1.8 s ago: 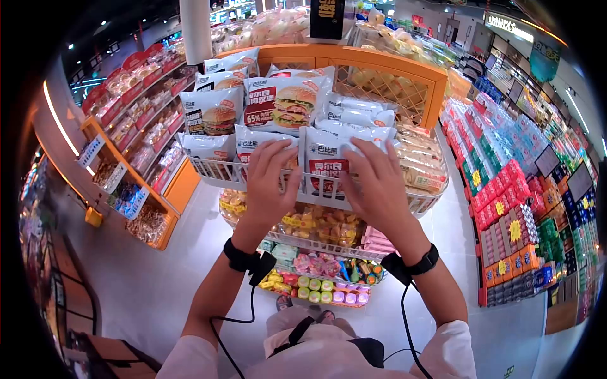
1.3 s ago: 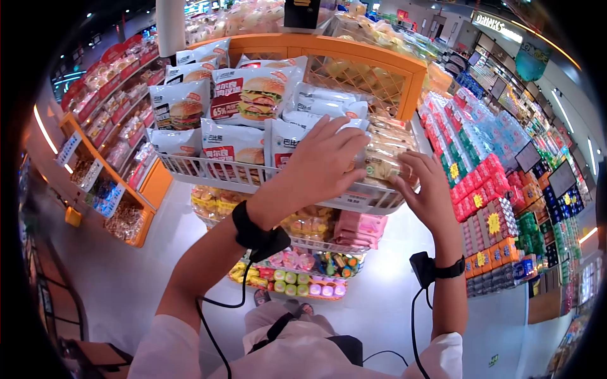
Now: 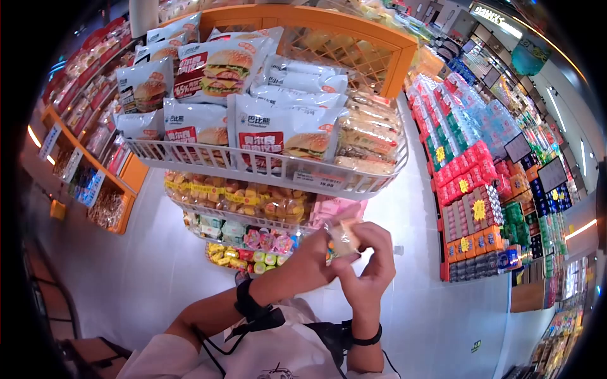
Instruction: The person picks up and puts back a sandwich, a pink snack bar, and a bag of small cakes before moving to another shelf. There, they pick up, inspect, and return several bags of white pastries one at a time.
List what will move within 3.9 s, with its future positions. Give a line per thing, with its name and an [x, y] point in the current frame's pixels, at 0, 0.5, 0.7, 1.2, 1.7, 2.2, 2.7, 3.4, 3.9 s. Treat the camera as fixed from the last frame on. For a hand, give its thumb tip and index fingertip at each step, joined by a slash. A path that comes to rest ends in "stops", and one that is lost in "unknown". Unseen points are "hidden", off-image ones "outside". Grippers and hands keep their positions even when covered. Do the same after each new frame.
clear-wrapped sandwich-like pastry: [342, 242] [316, 226] [322, 225] [349, 233] [339, 232] [372, 154] [370, 148] [361, 153] [343, 169]
left hand: [353, 262]/[359, 220] [318, 241]/[322, 195] [305, 224]/[312, 188] [336, 255]/[349, 205] [333, 245]/[329, 203] [349, 150]/[358, 138] [336, 135]/[357, 129] [341, 144]/[355, 143] [317, 181]/[322, 163]
right hand: [334, 253]/[355, 232] [341, 239]/[354, 221] [353, 237]/[365, 223] [331, 237]/[353, 209] [369, 224]/[356, 228] [403, 152]/[413, 146] [409, 144]/[403, 140] [396, 147]/[396, 138] [405, 161]/[421, 152]

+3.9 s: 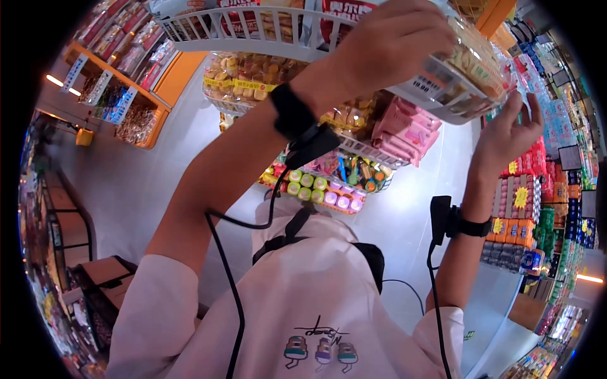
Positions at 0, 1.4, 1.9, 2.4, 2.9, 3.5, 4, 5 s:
pink wrapped snack bar: hidden [409, 113] [415, 113] [418, 116] [423, 176] [364, 187] [430, 186] [440, 167]
left hand: [427, 70]/[441, 48] [406, 96]/[400, 91] [408, 91]/[398, 80] [401, 109]/[401, 89] [419, 161]/[416, 146] [354, 196]/[357, 182] [420, 227]/[431, 175] [424, 169]/[432, 149]
right hand: [516, 94]/[527, 96] [432, 112]/[430, 116] [441, 109]/[447, 111] [453, 115]/[461, 115] [454, 170]/[458, 164] [378, 210]/[385, 200] [420, 203]/[432, 192] [458, 172]/[454, 162]

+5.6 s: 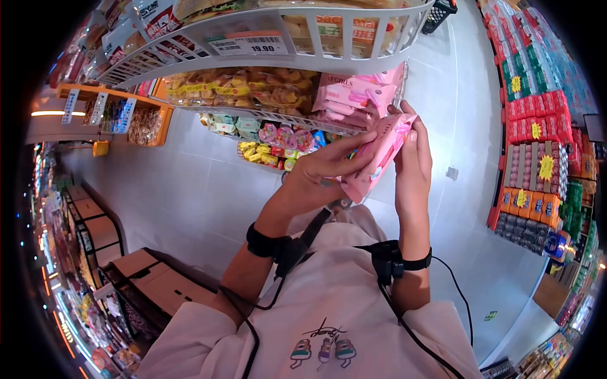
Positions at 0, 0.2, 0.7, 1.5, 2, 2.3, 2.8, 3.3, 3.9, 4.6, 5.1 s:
pink wrapped snack bar: [378, 156] [382, 156] [317, 194] [310, 225] [331, 227] [328, 226] [330, 226] [329, 174] [369, 143] [355, 139] [352, 98]
left hand: [357, 194]/[373, 155] [362, 191]/[379, 150] [311, 150]/[311, 147] [310, 177]/[322, 185] [321, 181]/[336, 185] [319, 181]/[334, 185] [318, 185]/[331, 192] [298, 146]/[306, 143] [351, 183]/[361, 141] [315, 135]/[313, 121] [327, 96]/[317, 85]
right hand: [415, 127]/[401, 108] [418, 128]/[404, 108] [376, 162]/[369, 171] [327, 210]/[331, 191] [342, 200]/[343, 189] [333, 218]/[342, 192] [330, 219]/[338, 196] [343, 186]/[348, 169] [379, 140]/[350, 129] [371, 137]/[366, 128] [361, 102]/[375, 100]

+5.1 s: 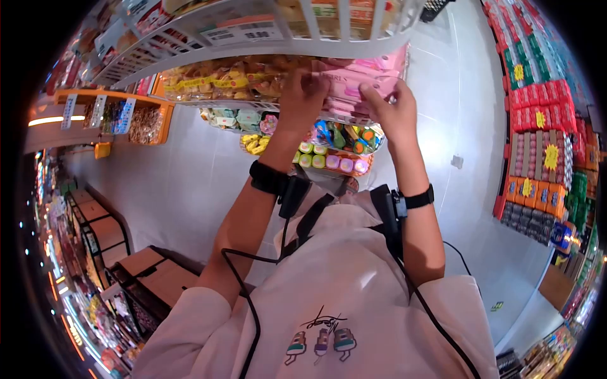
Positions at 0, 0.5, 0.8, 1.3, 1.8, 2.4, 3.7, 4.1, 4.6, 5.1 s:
pink wrapped snack bar: [353, 85] [355, 75] [352, 74] [362, 76] [369, 75] [369, 81] [370, 69] stops
pink wrapped snack bar: hidden hidden hidden hidden hidden hidden [389, 39] [413, 35] [464, 68] [462, 80]
left hand: [327, 83]/[316, 73] [340, 78]/[331, 58] [340, 88]/[332, 64] [343, 84]/[342, 75] [343, 74]/[338, 65] [356, 65]/[342, 51] [339, 41]/[330, 32] [341, 43]/[333, 33] [342, 41]/[336, 31] [347, 46]/[342, 34]
right hand: [363, 88]/[377, 87] [355, 71]/[407, 62] [350, 82]/[393, 63] [352, 86]/[403, 54] [362, 85]/[411, 57] [368, 92]/[414, 59] [403, 48]/[403, 44] [440, 43]/[440, 41] [498, 78]/[496, 77] [492, 79]/[489, 80]

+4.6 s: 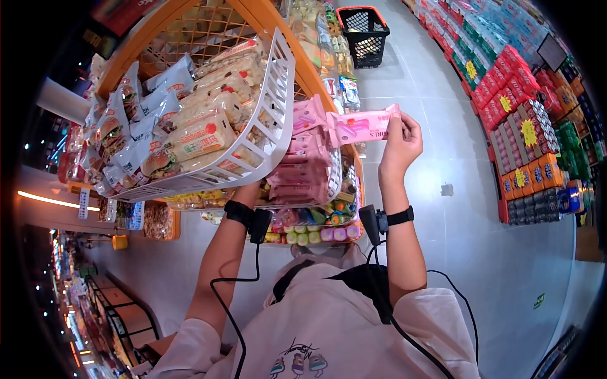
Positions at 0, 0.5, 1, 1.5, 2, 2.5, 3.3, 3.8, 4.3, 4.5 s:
pink wrapped snack bar: [362, 126] [359, 141] [341, 159] [340, 165] [308, 232] [284, 232] [308, 227] [308, 235] [288, 230] [294, 225]
left hand: [274, 144]/[269, 136] [278, 148]/[274, 137] [278, 157]/[274, 146] [282, 163]/[279, 150] [302, 220]/[302, 208] [259, 231]/[265, 221] [297, 262]/[297, 256] [286, 260]/[284, 244] [263, 248]/[264, 234] [268, 237]/[272, 230]
right hand: [395, 116]/[396, 114] [385, 123]/[386, 124] [365, 135]/[367, 135] [367, 139]/[368, 139] [302, 199]/[306, 195] [294, 246]/[301, 228] [314, 214]/[301, 209] [293, 247]/[301, 219] [293, 247]/[300, 213] [311, 231]/[310, 217]

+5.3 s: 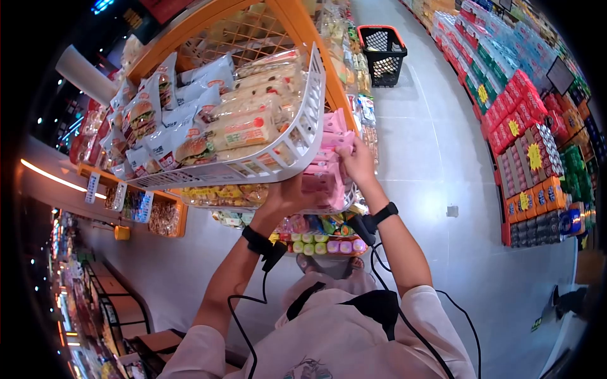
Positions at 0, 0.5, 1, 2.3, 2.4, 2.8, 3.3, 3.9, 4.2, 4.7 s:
pink wrapped snack bar: [334, 121] [334, 121] [334, 121] [336, 119] [339, 114] [372, 127] [370, 198] [313, 202] [309, 218] [305, 194]
left hand: [324, 200]/[311, 155] [332, 200]/[316, 145] [323, 191]/[315, 138] [312, 194]/[312, 155] [310, 194]/[310, 158] [304, 193]/[307, 164] [316, 194]/[318, 160] [318, 205]/[317, 168] [310, 197]/[313, 191] [277, 179]/[284, 179]
right hand: [338, 149]/[342, 139] [341, 147]/[333, 141] [346, 146]/[337, 137] [342, 121]/[344, 120] [343, 113]/[344, 112] [407, 126]/[406, 129] [408, 175]/[401, 176] [335, 169]/[338, 176] [310, 185]/[322, 184] [324, 188]/[331, 186]

